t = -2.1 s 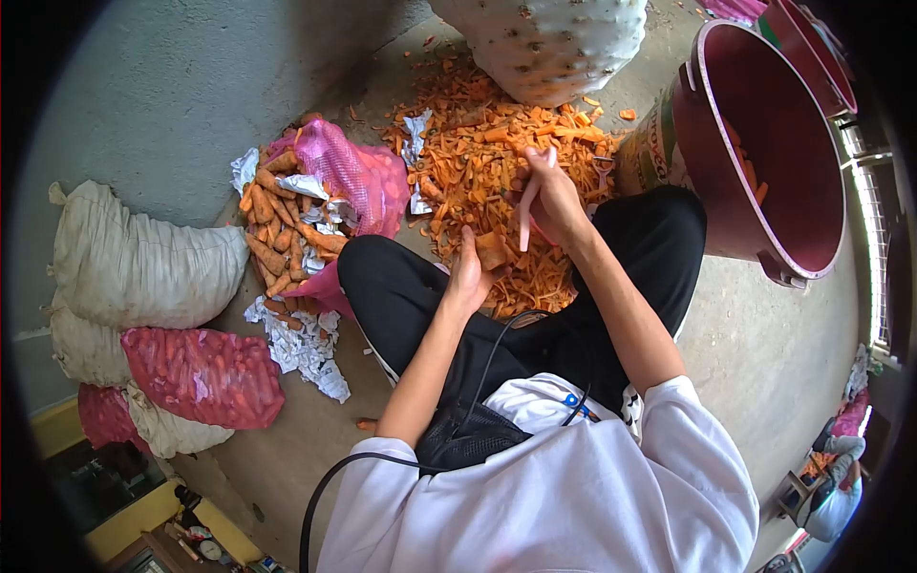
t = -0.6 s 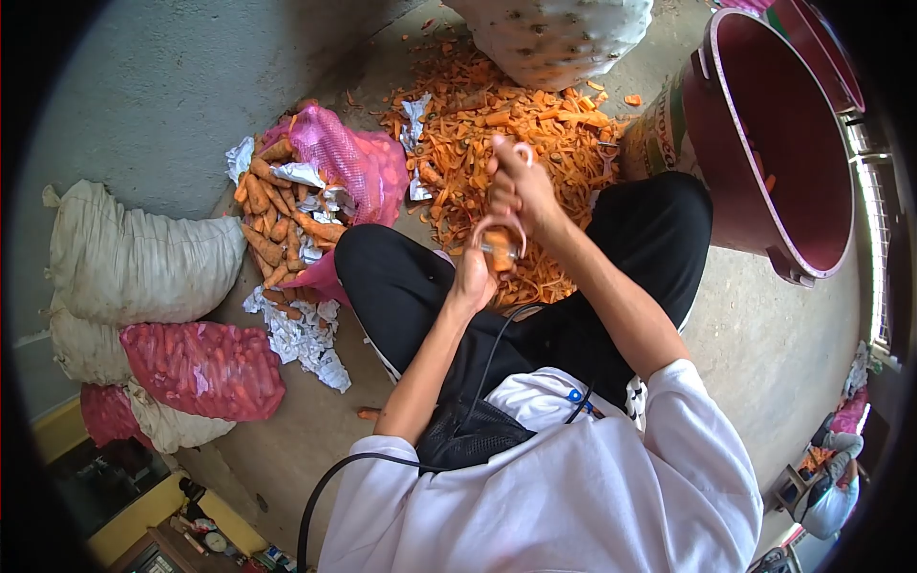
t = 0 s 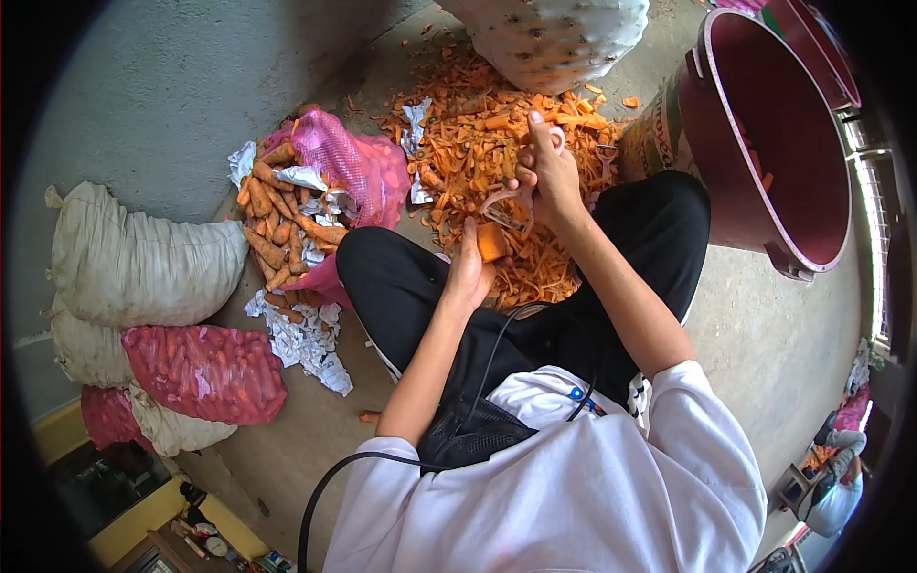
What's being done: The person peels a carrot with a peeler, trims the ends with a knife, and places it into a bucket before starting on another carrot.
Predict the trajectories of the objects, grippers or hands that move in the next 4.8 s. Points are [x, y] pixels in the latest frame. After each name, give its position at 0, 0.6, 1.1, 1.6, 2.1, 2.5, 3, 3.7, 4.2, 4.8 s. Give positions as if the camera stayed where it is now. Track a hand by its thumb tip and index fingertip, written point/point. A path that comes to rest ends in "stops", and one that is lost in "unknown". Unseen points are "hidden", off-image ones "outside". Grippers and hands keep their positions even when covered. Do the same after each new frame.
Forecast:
pink Y-shaped peeler: [524, 189] [509, 211] [507, 210] [527, 154] [506, 209] [503, 212] [522, 161] [505, 211] [524, 154] [510, 209]
left hand: [466, 217]/[497, 223] [459, 215]/[497, 212] [478, 221]/[498, 220] [457, 214]/[496, 226] [474, 220]/[486, 212] [478, 224]/[493, 223] [446, 215]/[483, 218] [472, 221]/[487, 221] [469, 230]/[502, 241] [466, 219]/[489, 221]
right hand: [537, 115]/[530, 140] [514, 146]/[523, 168] [506, 148]/[514, 171] [522, 108]/[531, 130] [508, 145]/[517, 172] [502, 151]/[507, 169] [523, 112]/[528, 137] [502, 152]/[514, 180] [520, 114]/[520, 128] [508, 149]/[513, 171]

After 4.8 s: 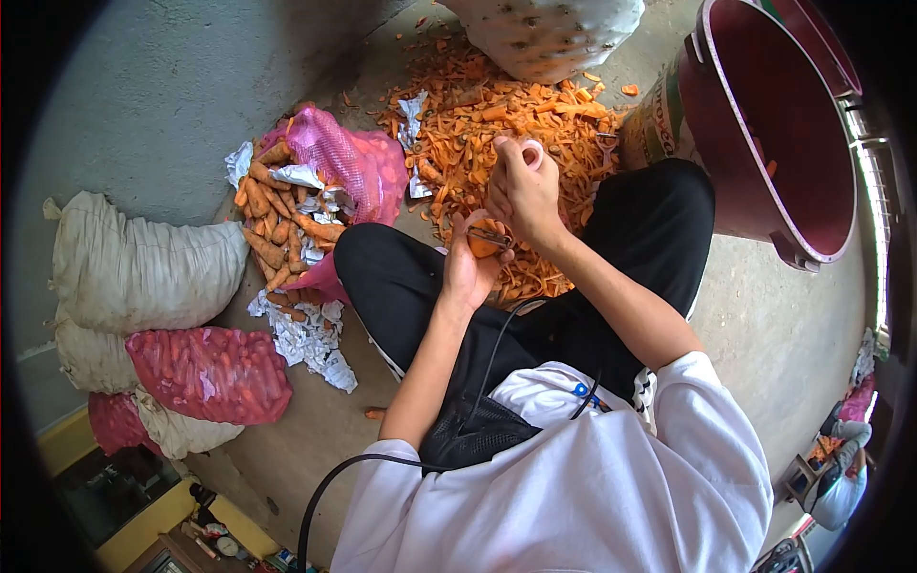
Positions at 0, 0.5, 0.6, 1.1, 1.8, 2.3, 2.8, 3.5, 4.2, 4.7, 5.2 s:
short thick carrot piece: [486, 238] [489, 243] [500, 253] [487, 235] [489, 238] [495, 245] [485, 239] [480, 237] [486, 249] [484, 244] [482, 235]
pink Y-shaped peeler: [506, 202] [503, 202] [528, 149] [509, 189] [507, 203] [525, 137] [497, 202] [507, 200] [546, 128] [499, 206] [525, 156]
left hand: [463, 213]/[486, 214] [472, 218]/[493, 220] [476, 228]/[509, 236] [457, 210]/[491, 205] [464, 216]/[487, 213] [471, 222]/[506, 219] [463, 220]/[486, 213] [450, 214]/[482, 210] [449, 224]/[495, 225] [448, 217]/[488, 219] [461, 215]/[486, 216]
right hand: [502, 140]/[508, 163] [505, 136]/[510, 158] [523, 109]/[528, 128] [516, 124]/[524, 149] [506, 140]/[506, 160] [518, 94]/[526, 112] [485, 141]/[496, 165] [506, 139]/[515, 166] [542, 88]/[545, 110] [485, 149]/[493, 174] [526, 97]/[535, 126]

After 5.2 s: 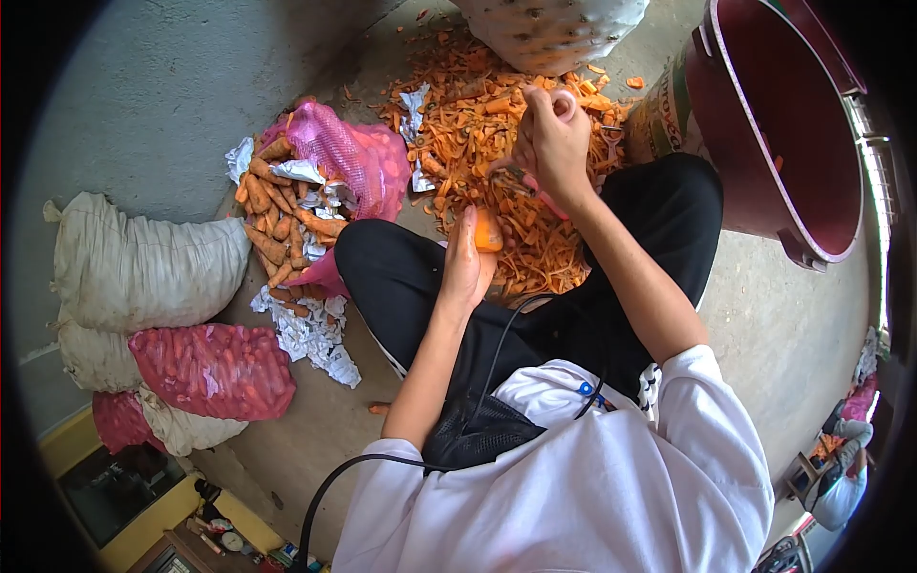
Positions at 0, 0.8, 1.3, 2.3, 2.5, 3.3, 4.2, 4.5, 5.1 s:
short thick carrot piece: [486, 231] [487, 239] [492, 247] [490, 242] [492, 243] [493, 244] [489, 244] [490, 242] [501, 260]
pink Y-shaped peeler: [530, 150] [541, 129] [518, 147] [507, 208] [505, 207] [534, 125] [509, 210] [529, 152] [528, 138]
left hand: [464, 211]/[489, 212] [459, 221]/[493, 219] [463, 224]/[500, 224] [471, 215]/[486, 211] [469, 217]/[491, 218] [466, 218]/[498, 221] [462, 213]/[495, 215] [456, 216]/[493, 220] [473, 227]/[514, 239]
right hand: [530, 90]/[540, 119] [545, 82]/[553, 108] [510, 98]/[520, 119] [497, 150]/[509, 173] [504, 138]/[514, 165] [530, 74]/[539, 98] [498, 147]/[509, 169] [537, 88]/[539, 114] [524, 87]/[534, 114]

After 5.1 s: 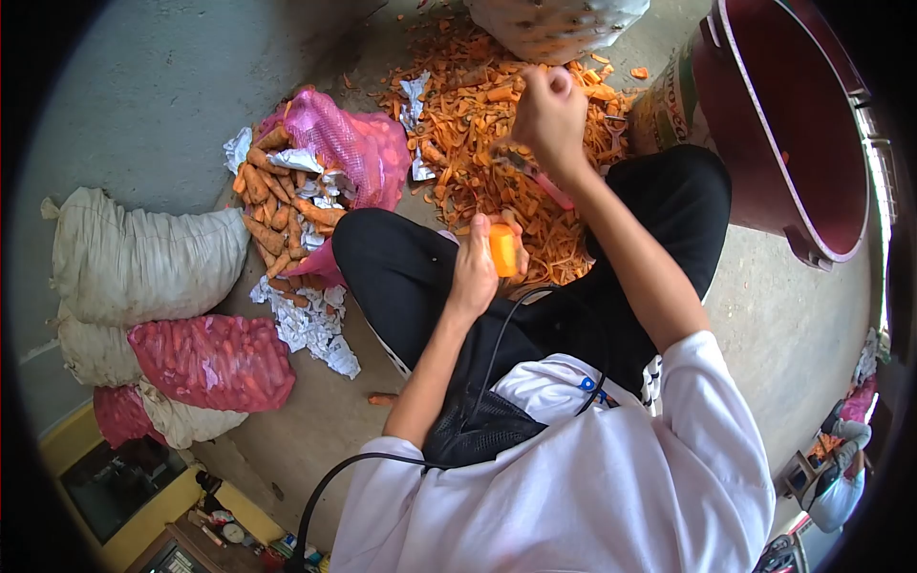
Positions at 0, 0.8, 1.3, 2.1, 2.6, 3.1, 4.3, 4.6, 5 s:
short thick carrot piece: [502, 251] [483, 229] [486, 232] [484, 230] [481, 227] [484, 227] [485, 239] stops
pink Y-shaped peeler: [530, 125] [511, 199] [523, 161] [519, 165] [509, 207] [511, 208] [515, 178] [516, 161] [518, 181]
left hand: [473, 216]/[515, 228] [463, 203]/[486, 207] [463, 204]/[494, 207] [457, 200]/[492, 209] [454, 199]/[504, 210] [463, 205]/[502, 201] [451, 202]/[499, 207] [469, 209]/[505, 224] [459, 203]/[503, 215]
right hand: [526, 72]/[537, 100] [506, 135]/[516, 156] [528, 93]/[534, 122] [518, 94]/[534, 123] [498, 132]/[514, 161] [497, 135]/[502, 158] [510, 106]/[527, 138] [511, 99]/[525, 125] [512, 107]/[523, 131]

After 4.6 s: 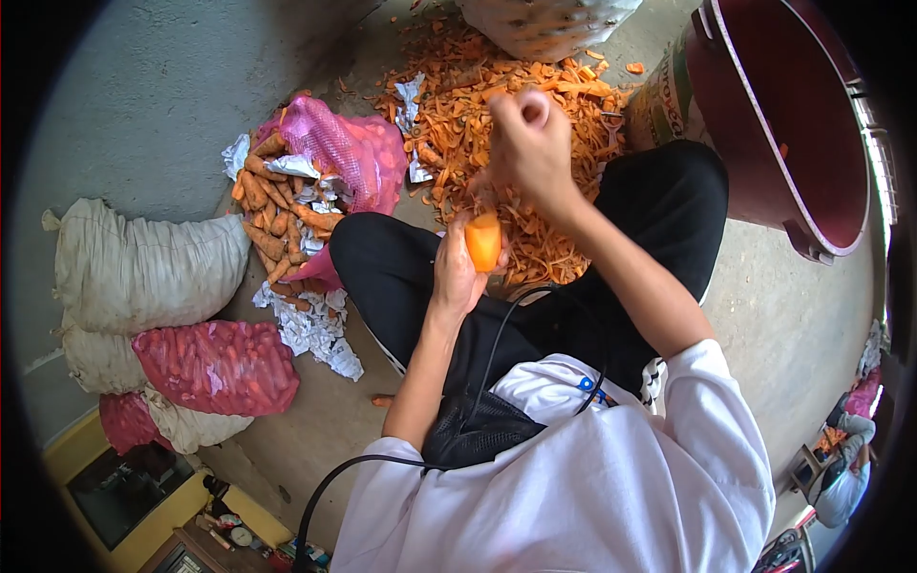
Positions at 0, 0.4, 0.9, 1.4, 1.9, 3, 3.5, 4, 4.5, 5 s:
short thick carrot piece: [483, 242] [478, 245] [477, 217] [452, 205] [432, 204] [478, 228] [477, 232] [465, 221] [468, 220] [477, 227]
pink Y-shaped peeler: [504, 163] [507, 184] [556, 101] [483, 220] [478, 226] [513, 198] [575, 108] [546, 158] [538, 166] [503, 202]
left hand: [461, 212]/[498, 226] [451, 206]/[495, 217] [448, 203]/[485, 196] [420, 197]/[437, 188] [393, 196]/[442, 183] [457, 200]/[492, 210] [454, 199]/[497, 213] [434, 205]/[475, 201] [438, 205]/[473, 195] [449, 203]/[485, 203]
right hand: [497, 101]/[512, 127] [498, 110]/[510, 134] [523, 65]/[538, 91] [463, 234]/[464, 188] [448, 237]/[447, 190] [520, 81]/[534, 155] [605, 19]/[605, 66] [564, 58]/[568, 105] [561, 65]/[563, 116] [497, 114]/[520, 169]

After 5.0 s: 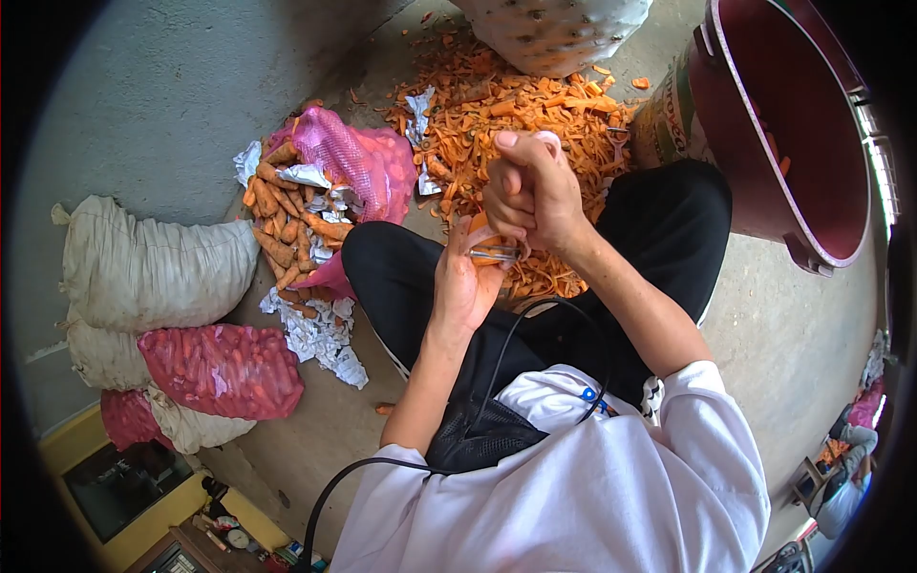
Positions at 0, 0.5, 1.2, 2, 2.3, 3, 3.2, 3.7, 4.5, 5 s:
short thick carrot piece: [484, 241] [485, 249] [483, 243] [471, 241] [464, 237] [462, 236] [490, 207] [839, 112] hidden hidden
pink Y-shaped peeler: [509, 218] [512, 218] [517, 215] [579, 144] [557, 185] [489, 252] [532, 254] [835, 196] [556, 152] [560, 158]
left hand: [457, 217]/[492, 218] [456, 216]/[506, 217] [460, 218]/[491, 212] [445, 213]/[488, 217] [449, 217]/[477, 211] [439, 234]/[470, 216] [412, 229]/[423, 206] [303, 267]/[308, 266] [323, 188]/[320, 196] [335, 281]/[325, 277]
right hand: [505, 134]/[525, 187] [533, 116]/[544, 179] [519, 114]/[541, 170] [561, 74]/[562, 109] [505, 139]/[504, 163] [451, 242]/[467, 214] [497, 187]/[497, 195] [849, 122]/[840, 124] [508, 133]/[518, 120] [531, 180]/[530, 161]

